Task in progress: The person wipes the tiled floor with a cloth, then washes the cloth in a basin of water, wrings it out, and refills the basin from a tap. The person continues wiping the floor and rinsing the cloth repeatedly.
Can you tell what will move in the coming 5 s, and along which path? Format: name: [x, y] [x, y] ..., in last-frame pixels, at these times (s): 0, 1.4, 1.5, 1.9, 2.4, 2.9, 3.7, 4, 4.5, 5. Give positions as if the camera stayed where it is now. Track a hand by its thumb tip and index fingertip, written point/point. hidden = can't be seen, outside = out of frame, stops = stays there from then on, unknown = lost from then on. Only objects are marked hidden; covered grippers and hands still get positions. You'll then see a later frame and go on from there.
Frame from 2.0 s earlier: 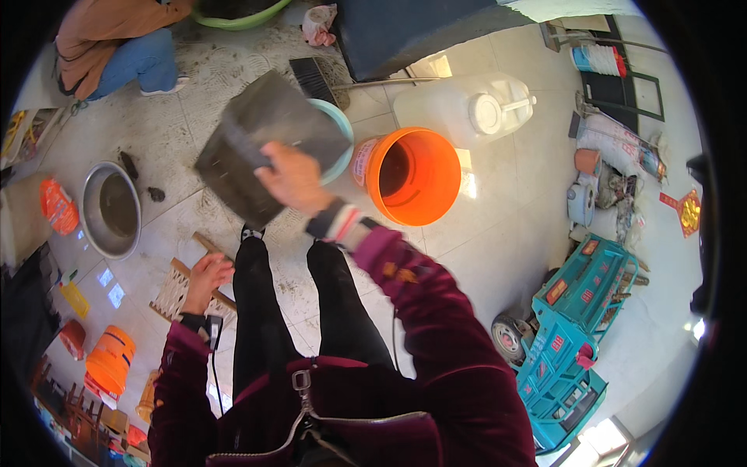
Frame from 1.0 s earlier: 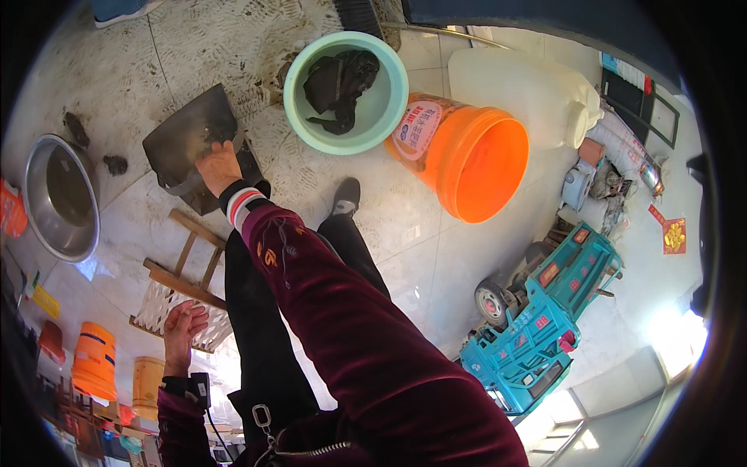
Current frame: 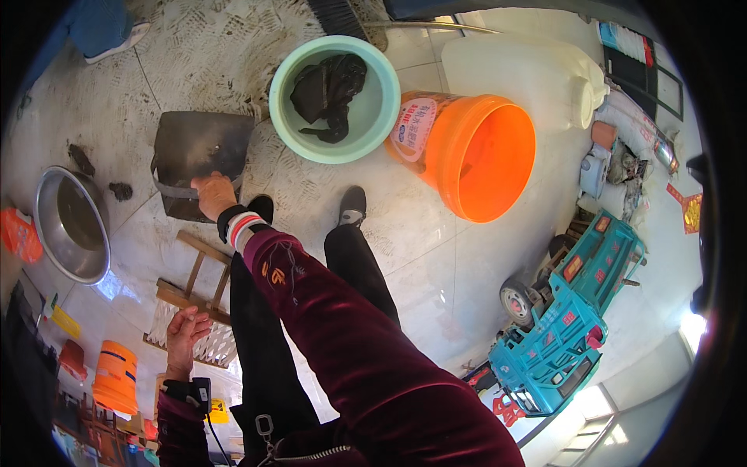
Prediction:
dark metal dustpan with strap handle: [202, 161] [205, 167] [206, 167] [211, 190] [501, 161] [597, 128] [579, 88] [576, 89] [574, 85] [607, 96]
left hand: [190, 315]/[196, 309] [203, 312]/[209, 305] [199, 317]/[205, 310] [189, 322]/[195, 315] [201, 316]/[208, 300] [282, 291]/[282, 276] [310, 277]/[304, 267] [304, 280]/[300, 270] [315, 273]/[308, 264] [345, 270]/[339, 259]
right hand: [201, 197]/[196, 191] [219, 191]/[217, 172] [216, 192]/[215, 181] [201, 233]/[212, 221] [590, 251]/[594, 231] [647, 173]/[643, 179] [632, 129]/[625, 128] [628, 126]/[625, 127] [628, 125]/[629, 122] [606, 157]/[609, 138]

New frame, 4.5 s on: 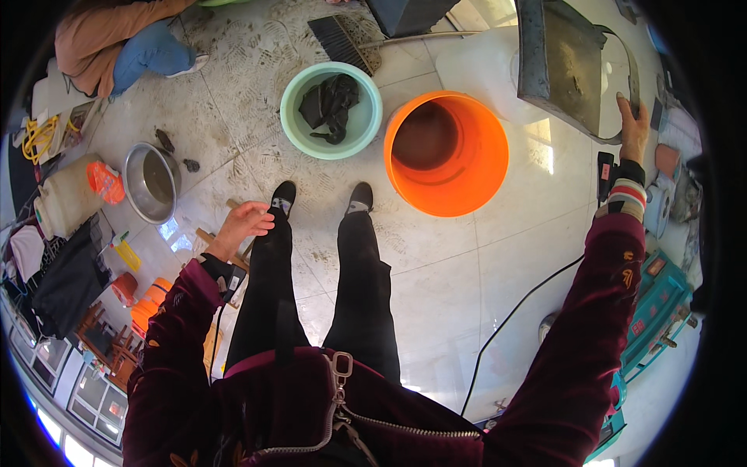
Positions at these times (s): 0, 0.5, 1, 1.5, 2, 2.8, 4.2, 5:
dark wet cloth: [329, 104] [329, 104] [329, 104] [326, 105] [335, 111] [313, 112] [320, 108] [324, 114]
left hand: [262, 209]/[267, 208] [282, 213]/[288, 210] [289, 190]/[297, 185] [290, 152]/[301, 147] [284, 112]/[294, 105] [260, 111]/[268, 100] [287, 90]/[287, 80] [312, 104]/[312, 85]
right hand: [621, 97]/[629, 97] [499, 110]/[499, 87] [327, 180]/[329, 155] [341, 123]/[343, 103] [339, 124]/[339, 116] [324, 104]/[325, 95] [330, 103]/[334, 90] [328, 97]/[327, 91]

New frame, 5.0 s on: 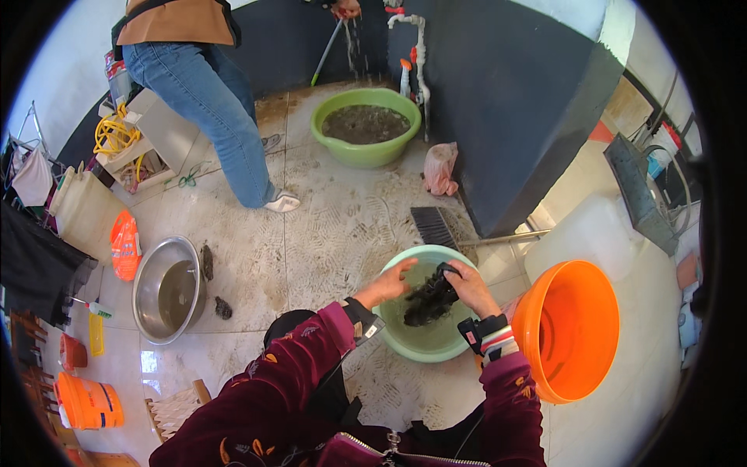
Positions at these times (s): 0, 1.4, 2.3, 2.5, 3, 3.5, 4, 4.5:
dark wet cloth: [432, 297] [417, 297] [440, 244] [425, 266] [428, 274] [435, 277] [432, 280] [425, 284]
left hand: [413, 286]/[416, 266] [406, 272]/[399, 265] [417, 260]/[417, 250] [405, 249]/[409, 244] [420, 266]/[424, 255] [428, 257]/[430, 256] [425, 268]/[431, 279] [433, 280]/[424, 292]
right hand: [443, 274]/[441, 269] [422, 322]/[421, 316] [513, 229]/[495, 220] [478, 264]/[474, 262] [452, 265]/[437, 262] [455, 269]/[442, 263] [437, 269]/[446, 253] [425, 277]/[431, 255]

